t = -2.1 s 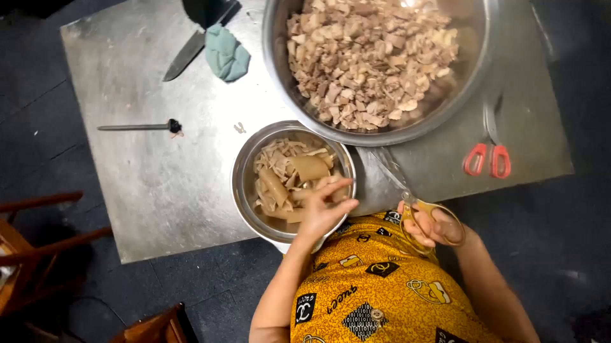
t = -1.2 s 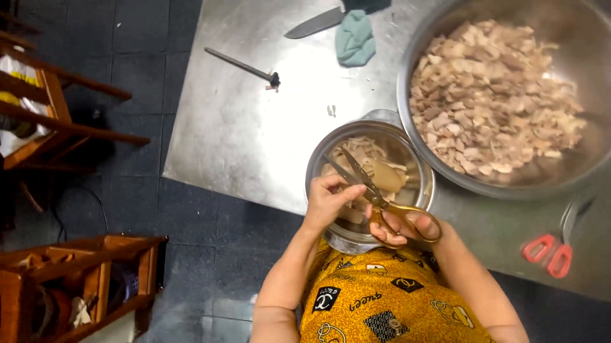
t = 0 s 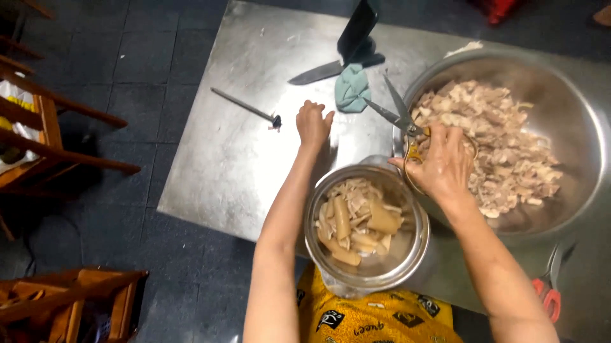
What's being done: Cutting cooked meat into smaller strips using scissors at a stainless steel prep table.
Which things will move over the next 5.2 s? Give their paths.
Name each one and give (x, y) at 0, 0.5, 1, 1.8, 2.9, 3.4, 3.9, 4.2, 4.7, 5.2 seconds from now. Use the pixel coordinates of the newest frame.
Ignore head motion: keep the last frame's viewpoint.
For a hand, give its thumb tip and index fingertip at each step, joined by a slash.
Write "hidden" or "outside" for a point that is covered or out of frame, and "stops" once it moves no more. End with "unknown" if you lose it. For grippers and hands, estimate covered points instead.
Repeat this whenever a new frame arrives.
gold-handled scissors: (410, 129) (418, 128) (372, 82) (400, 132) (291, 167) (337, 195) (433, 233) (493, 278) (458, 270) (434, 264)
light green cloth: (352, 89) (352, 89) (351, 98) (255, 115) (280, 154) (228, 149) (226, 171) stops
left hand: (332, 113)/(323, 108) (357, 170)/(350, 156) (340, 101)/(340, 103) (250, 113)/(241, 111) (284, 158)/(267, 156) (230, 149)/(213, 150) (320, 214)/(313, 192) (369, 224)/(361, 216) (339, 232)/(327, 210) (345, 254)/(355, 228)
right hand: (394, 164)/(431, 126) (402, 161)/(437, 122) (369, 111)/(388, 75) (386, 168)/(404, 136) (307, 157)/(286, 193) (370, 181)/(337, 216) (472, 252)/(411, 237) (483, 301)/(479, 276) (450, 301)/(450, 265) (429, 304)/(430, 261)

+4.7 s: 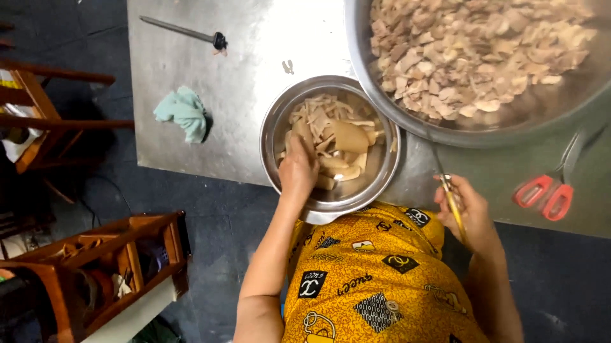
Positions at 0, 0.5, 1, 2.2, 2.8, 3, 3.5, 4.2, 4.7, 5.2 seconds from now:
gold-handled scissors: (445, 181) (418, 178) (401, 178) (359, 151) (321, 79) (326, 58) (361, 59) (359, 110) (362, 110) (372, 161)
long curled piece of cooked pork skin: (303, 133) (303, 133) (303, 133) (303, 133) (303, 133) (303, 133) (303, 133) (317, 144) (320, 136) (289, 132)
left hand: (316, 159)/(300, 138) (325, 181)/(329, 153) (316, 149)/(322, 145) (320, 144)/(317, 156) (264, 80)/(276, 84) (284, 98)/(279, 70) (260, 84)/(250, 64) (262, 112)/(289, 131) (332, 134)/(325, 122) (295, 122)/(287, 117)
right hand: (432, 215)/(439, 176) (409, 220)/(416, 175) (392, 221)/(402, 175) (353, 185)/(370, 144) (337, 101)/(330, 80) (334, 96)/(344, 49) (353, 96)/(374, 59) (332, 141)/(340, 118) (343, 128)/(345, 116) (358, 192)/(379, 154)

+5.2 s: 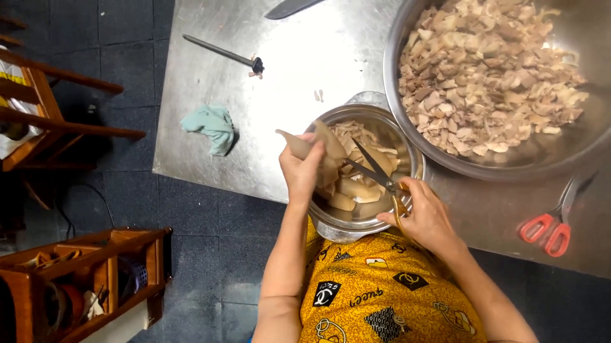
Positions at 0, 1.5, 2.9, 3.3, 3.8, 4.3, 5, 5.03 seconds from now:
gold-handled scissors: (391, 187) (381, 195) (387, 194) (384, 197) (381, 198) (388, 204) (392, 198) (392, 199)
long curled piece of cooked pork skin: (320, 152) (335, 172) (331, 164) (328, 164) (336, 175) (326, 160) (339, 168) (340, 168)
left hand: (325, 143)/(317, 138) (349, 174)/(344, 165) (347, 176)/(324, 145) (343, 172)/(323, 149) (354, 188)/(336, 161) (328, 157)/(320, 150) (338, 185)/(338, 148) (338, 185)/(338, 147)
right hand: (377, 215)/(397, 182) (374, 220)/(381, 206) (373, 221)/(387, 197) (375, 221)/(386, 203) (374, 221)/(382, 206) (384, 233)/(388, 211) (385, 226)/(389, 208) (385, 227)/(389, 208)

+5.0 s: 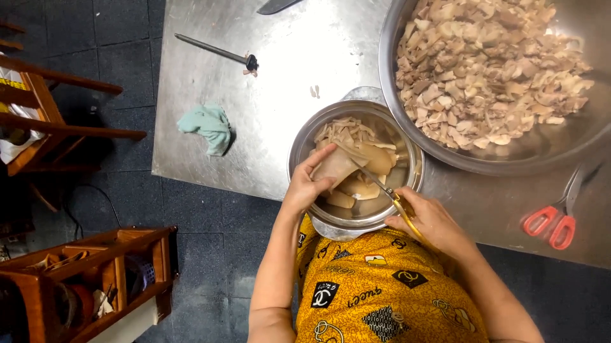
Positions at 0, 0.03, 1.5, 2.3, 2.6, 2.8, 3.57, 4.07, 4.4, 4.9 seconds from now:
gold-handled scissors: (391, 194) (392, 195) (375, 196) (372, 196) (374, 194) (377, 187) (377, 188) (379, 189) (376, 188) (377, 196)
long curled piece of cooked pork skin: (337, 165) (338, 165) (340, 176) (319, 144) (327, 145) (339, 154) (345, 165) (337, 156) (333, 160) (338, 173)
left hand: (337, 183)/(335, 145) (337, 183)/(335, 144) (342, 189)/(334, 159) (312, 146)/(309, 143) (316, 147)/(313, 147) (333, 151)/(328, 150) (347, 165)/(342, 161) (336, 164)/(331, 150) (339, 172)/(337, 166) (339, 174)/(338, 171)
right hand: (385, 223)/(389, 204) (385, 223)/(389, 204) (364, 218)/(378, 196) (370, 231)/(376, 199) (365, 224)/(375, 193) (367, 219)/(379, 188) (367, 211)/(374, 198) (373, 216)/(380, 199) (365, 223)/(380, 180) (369, 218)/(380, 200)

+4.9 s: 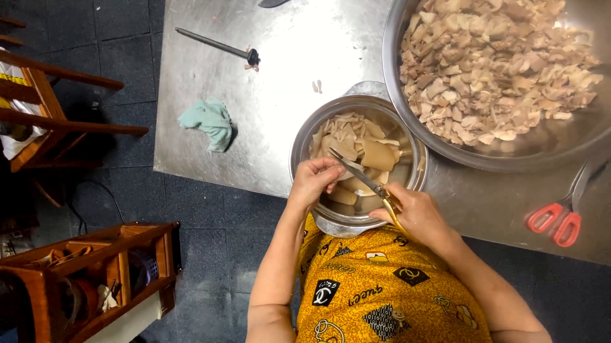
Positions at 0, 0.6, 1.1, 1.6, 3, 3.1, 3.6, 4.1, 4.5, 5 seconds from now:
long curled piece of cooked pork skin: (341, 169) (336, 167) (338, 155) (341, 166) (341, 166) (342, 166) (339, 165) (342, 161) (337, 163) (339, 165)
left hand: (342, 170)/(341, 167) (347, 172)/(346, 163) (341, 164)/(336, 157) (351, 168)/(349, 161) (347, 170)/(344, 162) (347, 168)/(343, 160) (349, 165)/(345, 157) (342, 164)/(342, 153) (347, 167)/(337, 149) (347, 165)/(332, 152)
right hand: (373, 214)/(383, 196) (368, 217)/(384, 180) (377, 211)/(385, 190) (370, 214)/(389, 178) (375, 214)/(386, 193) (375, 212)/(385, 196) (368, 217)/(386, 180) (376, 211)/(386, 194) (369, 218)/(389, 180) (375, 211)/(387, 192)

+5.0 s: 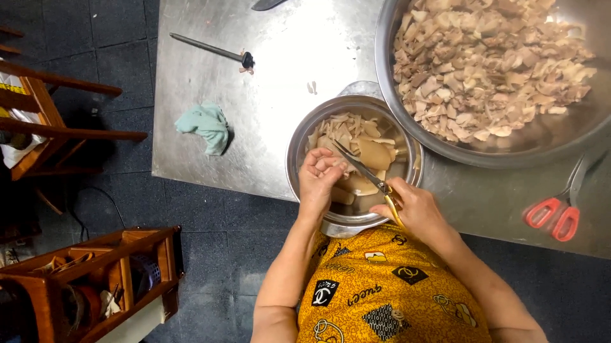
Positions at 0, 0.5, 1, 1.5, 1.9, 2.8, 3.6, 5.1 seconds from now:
gold-handled scissors: (384, 188) (382, 185) (383, 187) (382, 184) (386, 187) (385, 189) (397, 181) (386, 186)
left hand: (345, 165)/(329, 152) (351, 163)/(333, 151) (349, 162)/(333, 153) (349, 168)/(333, 147) (342, 164)/(328, 145) (337, 162)/(321, 140) (338, 146)/(339, 141) (341, 156)/(342, 149)
right hand: (373, 210)/(385, 191) (369, 215)/(385, 179) (372, 209)/(383, 191) (370, 211)/(388, 179) (376, 210)/(388, 191) (374, 210)/(389, 188) (380, 207)/(400, 174) (375, 214)/(386, 187)

